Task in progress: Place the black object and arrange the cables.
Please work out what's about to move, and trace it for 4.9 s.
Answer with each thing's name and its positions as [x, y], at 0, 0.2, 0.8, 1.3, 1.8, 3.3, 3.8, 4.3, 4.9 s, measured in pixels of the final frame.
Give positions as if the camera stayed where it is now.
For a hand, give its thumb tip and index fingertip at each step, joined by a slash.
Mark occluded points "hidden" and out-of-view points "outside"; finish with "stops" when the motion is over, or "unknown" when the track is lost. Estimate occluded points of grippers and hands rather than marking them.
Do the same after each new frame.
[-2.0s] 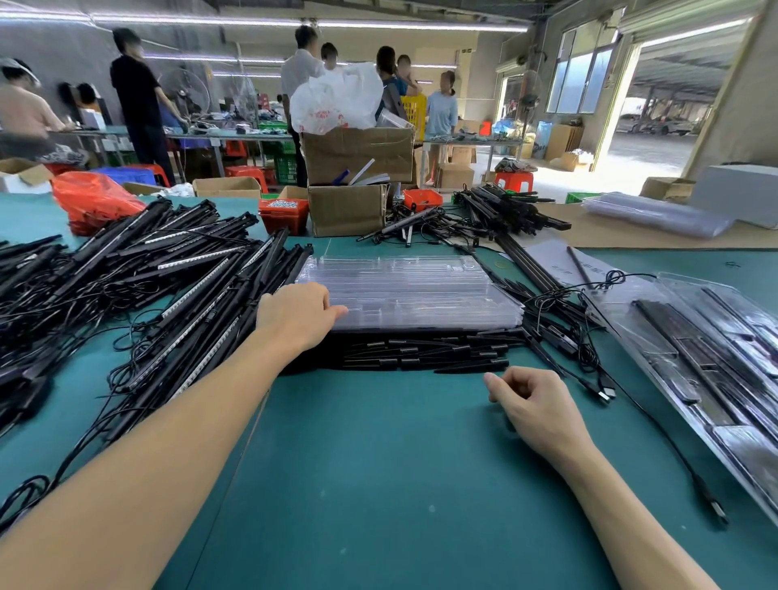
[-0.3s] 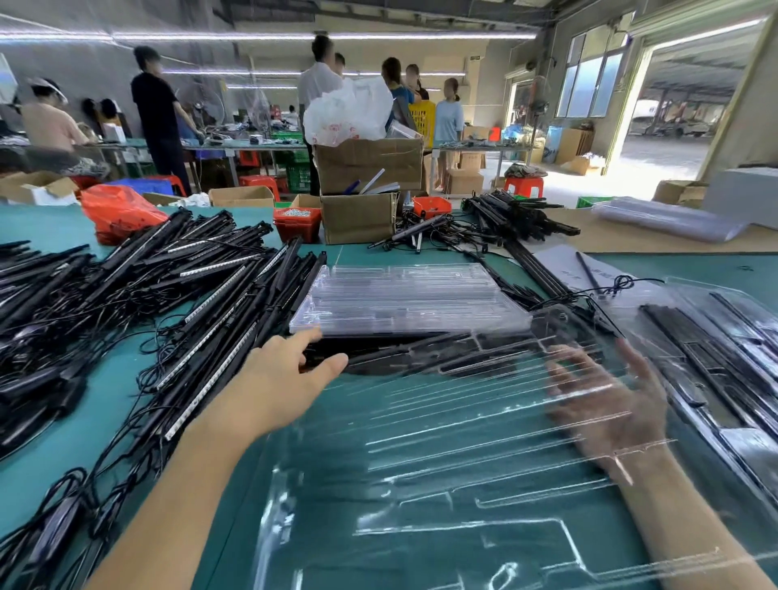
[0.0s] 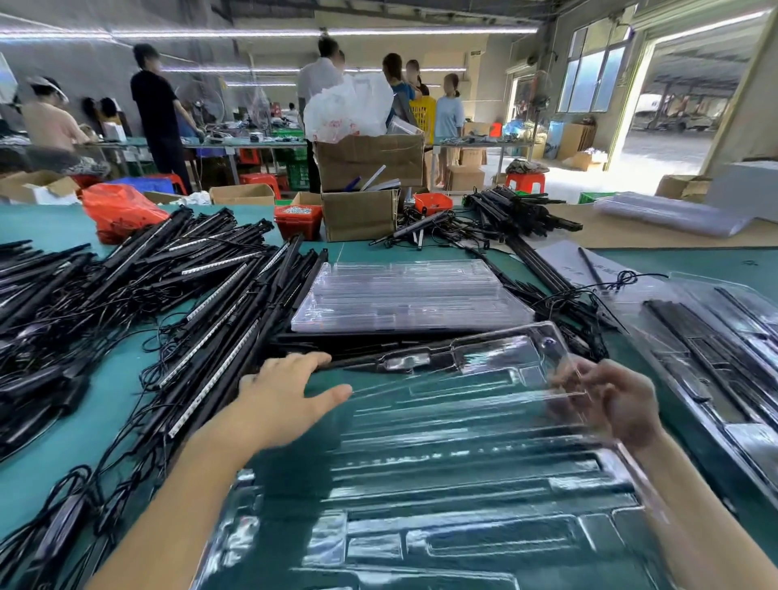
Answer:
clear plastic blister tray: [438, 468] [438, 476] [443, 473] [432, 468] [432, 468] [428, 479] [422, 484] [420, 505] [426, 507]
long black tube: hidden hidden hidden hidden hidden [435, 481] [405, 506] stops
left hand: [348, 381]/[331, 352] [341, 387]/[326, 377] [353, 376]/[335, 361] [377, 348]/[358, 327] [355, 336]/[351, 336] [387, 489]/[381, 462] [386, 442]/[376, 389] [388, 451]/[364, 380] [392, 450]/[366, 384]
right hand: [572, 380]/[563, 386] [565, 398]/[561, 401] [560, 394]/[560, 385] [521, 403]/[528, 384] [520, 401]/[528, 382] [524, 398]/[529, 379] [530, 397]/[533, 383] [559, 372]/[552, 374] [548, 370]/[543, 376]

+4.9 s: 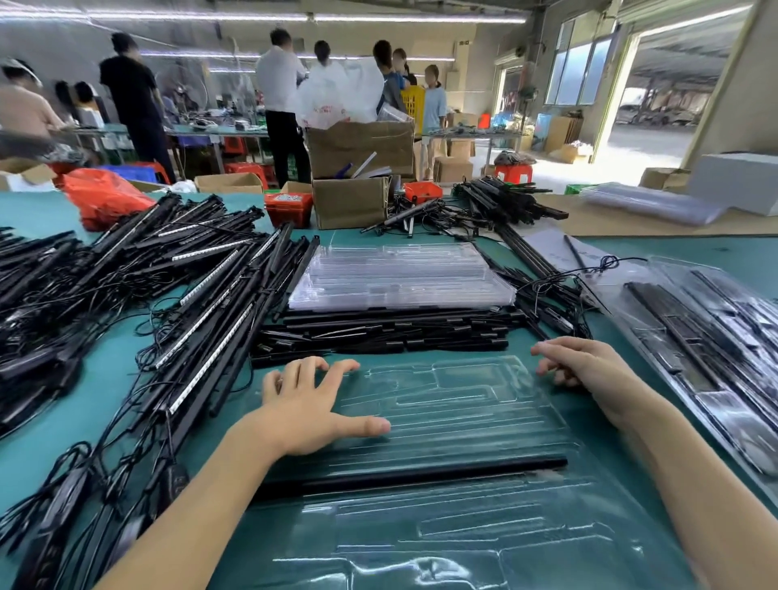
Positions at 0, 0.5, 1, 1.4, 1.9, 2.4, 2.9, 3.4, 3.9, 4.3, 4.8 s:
clear plastic blister tray: [419, 474] [412, 473] [403, 488] stops
short black pointed stake: hidden hidden hidden hidden hidden hidden [410, 371] [479, 512] [483, 513] [488, 511] [490, 519]
left hand: [387, 422]/[360, 364] [391, 420]/[362, 360] [391, 413]/[362, 358] [391, 412]/[363, 356] [390, 415]/[363, 358] [393, 416]/[364, 357] [391, 417]/[362, 360] [391, 417]/[363, 360] [391, 415]/[363, 358] [390, 414]/[363, 358] [384, 392]/[362, 356]
right hand: [534, 348]/[530, 354] [479, 353]/[481, 337] [487, 347]/[487, 344] [470, 351]/[465, 343] [450, 354]/[449, 342] [448, 348]/[446, 336] [434, 375]/[429, 374] [499, 525]/[507, 493] [471, 518]/[481, 489] [478, 516]/[482, 489] [466, 379]/[475, 372]

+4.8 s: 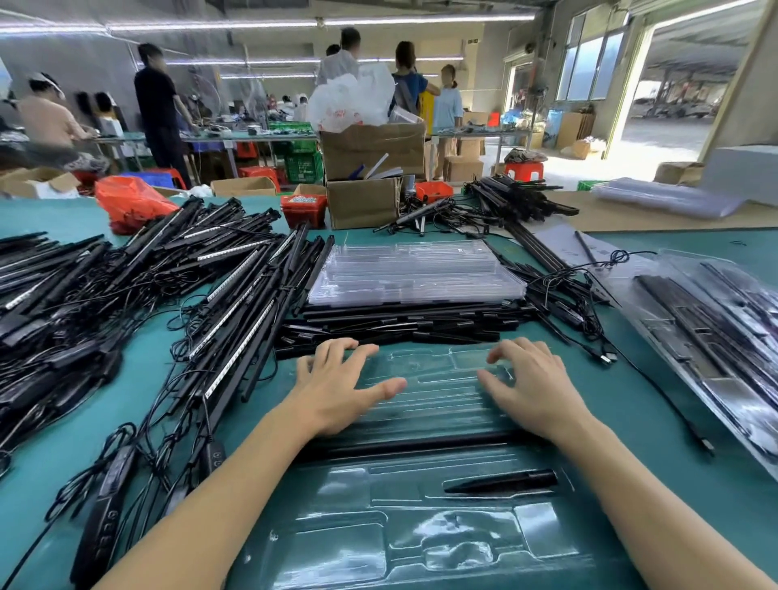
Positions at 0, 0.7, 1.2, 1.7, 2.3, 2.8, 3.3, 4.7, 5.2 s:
black LED bar lamp with cable: hidden [239, 330] [240, 199] [376, 247] [425, 305] [407, 301] [343, 260] [476, 289] [419, 331]
left hand: [400, 377]/[378, 346] [268, 336]/[245, 338] [246, 163]/[245, 182] [376, 251]/[362, 256] [464, 341]/[428, 324] [327, 419]/[316, 404] [183, 230]/[166, 199] [238, 422]/[205, 439] [369, 560]/outside
right hand: [477, 367]/[486, 361] [478, 366]/[487, 366] [477, 367]/[489, 367] [501, 322]/[500, 332] [454, 241]/[386, 275] [460, 247]/[420, 275] [431, 260]/[392, 287] [532, 298]/[508, 300] [483, 317]/[467, 329]

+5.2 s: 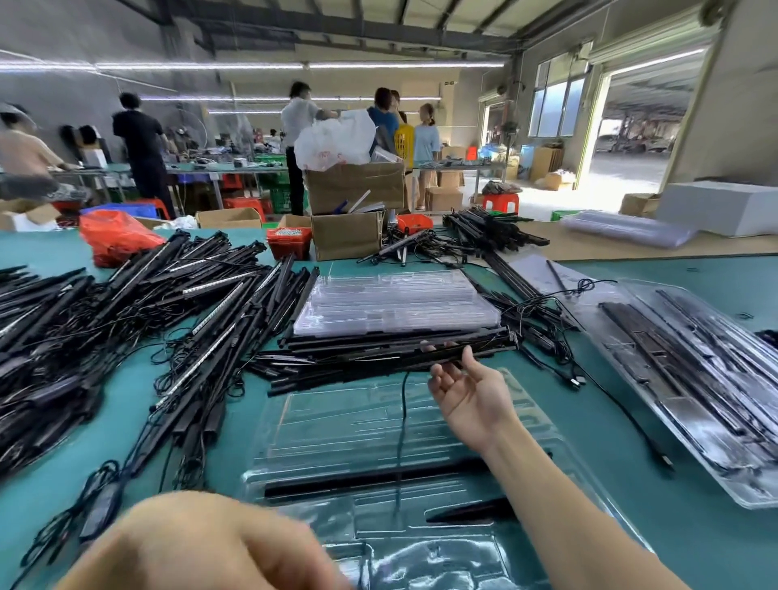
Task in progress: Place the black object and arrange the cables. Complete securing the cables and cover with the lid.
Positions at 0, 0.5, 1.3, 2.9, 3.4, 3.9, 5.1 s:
black LED bar lamp with cable: [401, 361] [409, 354] [424, 346] [468, 348] [466, 348] [462, 347] [422, 375]
left hand: outside [353, 358]/[349, 367] [350, 171]/[363, 172] [287, 410]/[266, 443] unknown
right hand: [461, 346]/[447, 358] [461, 349]/[449, 364] [459, 339]/[433, 353] [502, 351]/[472, 349] [497, 351]/[474, 348] [490, 349]/[465, 349] [410, 396]/[407, 366]

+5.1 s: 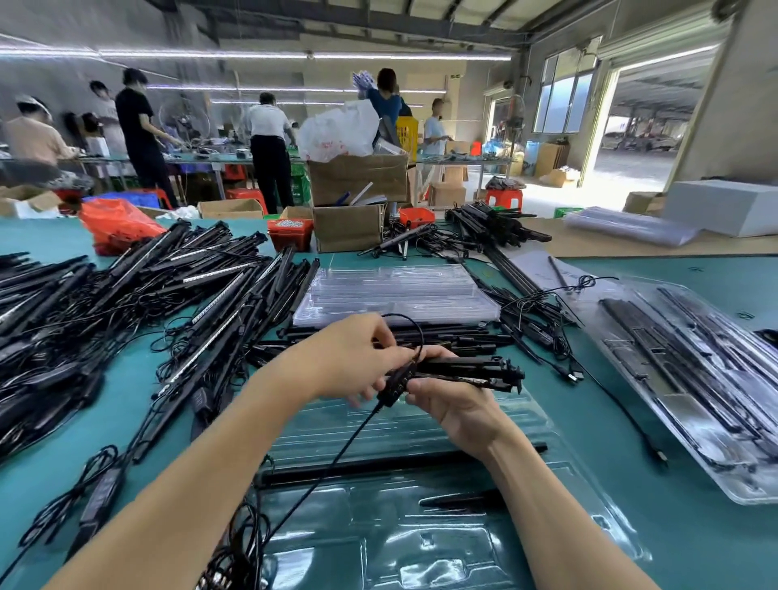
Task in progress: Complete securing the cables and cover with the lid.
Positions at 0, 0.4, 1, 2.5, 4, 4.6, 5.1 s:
black LED bar lamp with cable: [419, 367] [409, 363] [407, 361] [399, 389] [406, 374] [402, 374] [409, 354]
black bundled USB cable: hidden [241, 558] [195, 530] [320, 461] [342, 451] [338, 411] [335, 424]
left hand: [410, 345]/[398, 353] [301, 515]/[292, 525] [241, 504]/[219, 495] [322, 456]/[341, 427] [332, 436]/[339, 435] [341, 374]/[321, 384] [335, 410]/[352, 409]
right hand: [407, 388]/[405, 358] [415, 378]/[418, 346] [436, 371]/[447, 352] [374, 406]/[358, 374] [388, 391]/[371, 364] [385, 392]/[365, 366] [410, 366]/[391, 341]

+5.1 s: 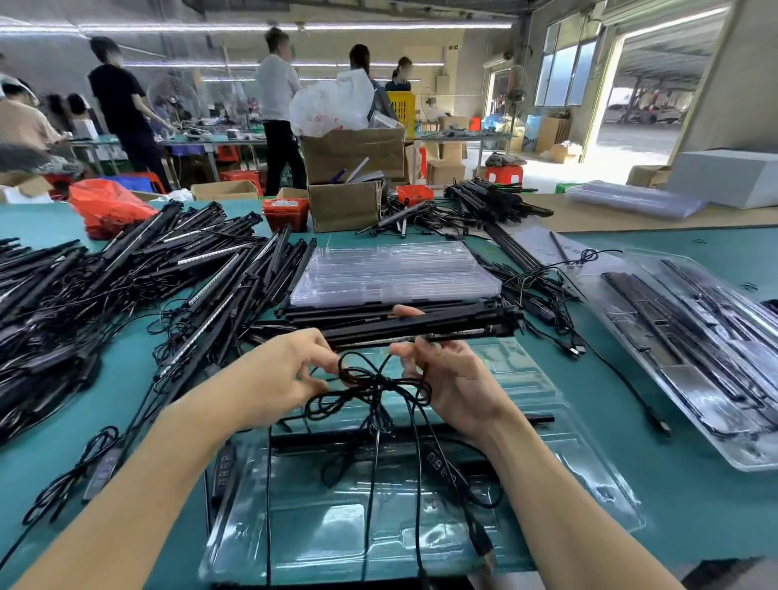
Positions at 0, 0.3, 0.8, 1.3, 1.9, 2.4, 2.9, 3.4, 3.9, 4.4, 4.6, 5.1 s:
black LED bar lamp with cable: [407, 328] [408, 330] [412, 329] [408, 332] [415, 324] [420, 320] [426, 315] [421, 322] [434, 314] [433, 315] [434, 317] [440, 317]
black bundled USB cable: [334, 399] [343, 401] [340, 398] [349, 390] [368, 388] [354, 381] [354, 384] [351, 370] [396, 445] [349, 486] [270, 532] hidden
left hand: [334, 386]/[351, 384] [333, 401]/[371, 385] [350, 416]/[353, 382] [336, 362]/[335, 356] [361, 386]/[376, 378] [363, 387]/[381, 376] [376, 399]/[385, 366] [349, 311]/[334, 295] [446, 479]/[417, 449] [303, 534]/[378, 491] [299, 547]/[319, 536] [308, 313]/[273, 264]
right hand: [409, 339]/[389, 316] [399, 346]/[380, 322] [413, 341]/[392, 318] [401, 361]/[410, 379] [407, 348]/[385, 316] [410, 345]/[392, 314] [415, 337]/[399, 312] [409, 343]/[425, 362] [436, 321]/[447, 330] [437, 317]/[442, 327] [434, 320]/[438, 326] [454, 315]/[435, 298]

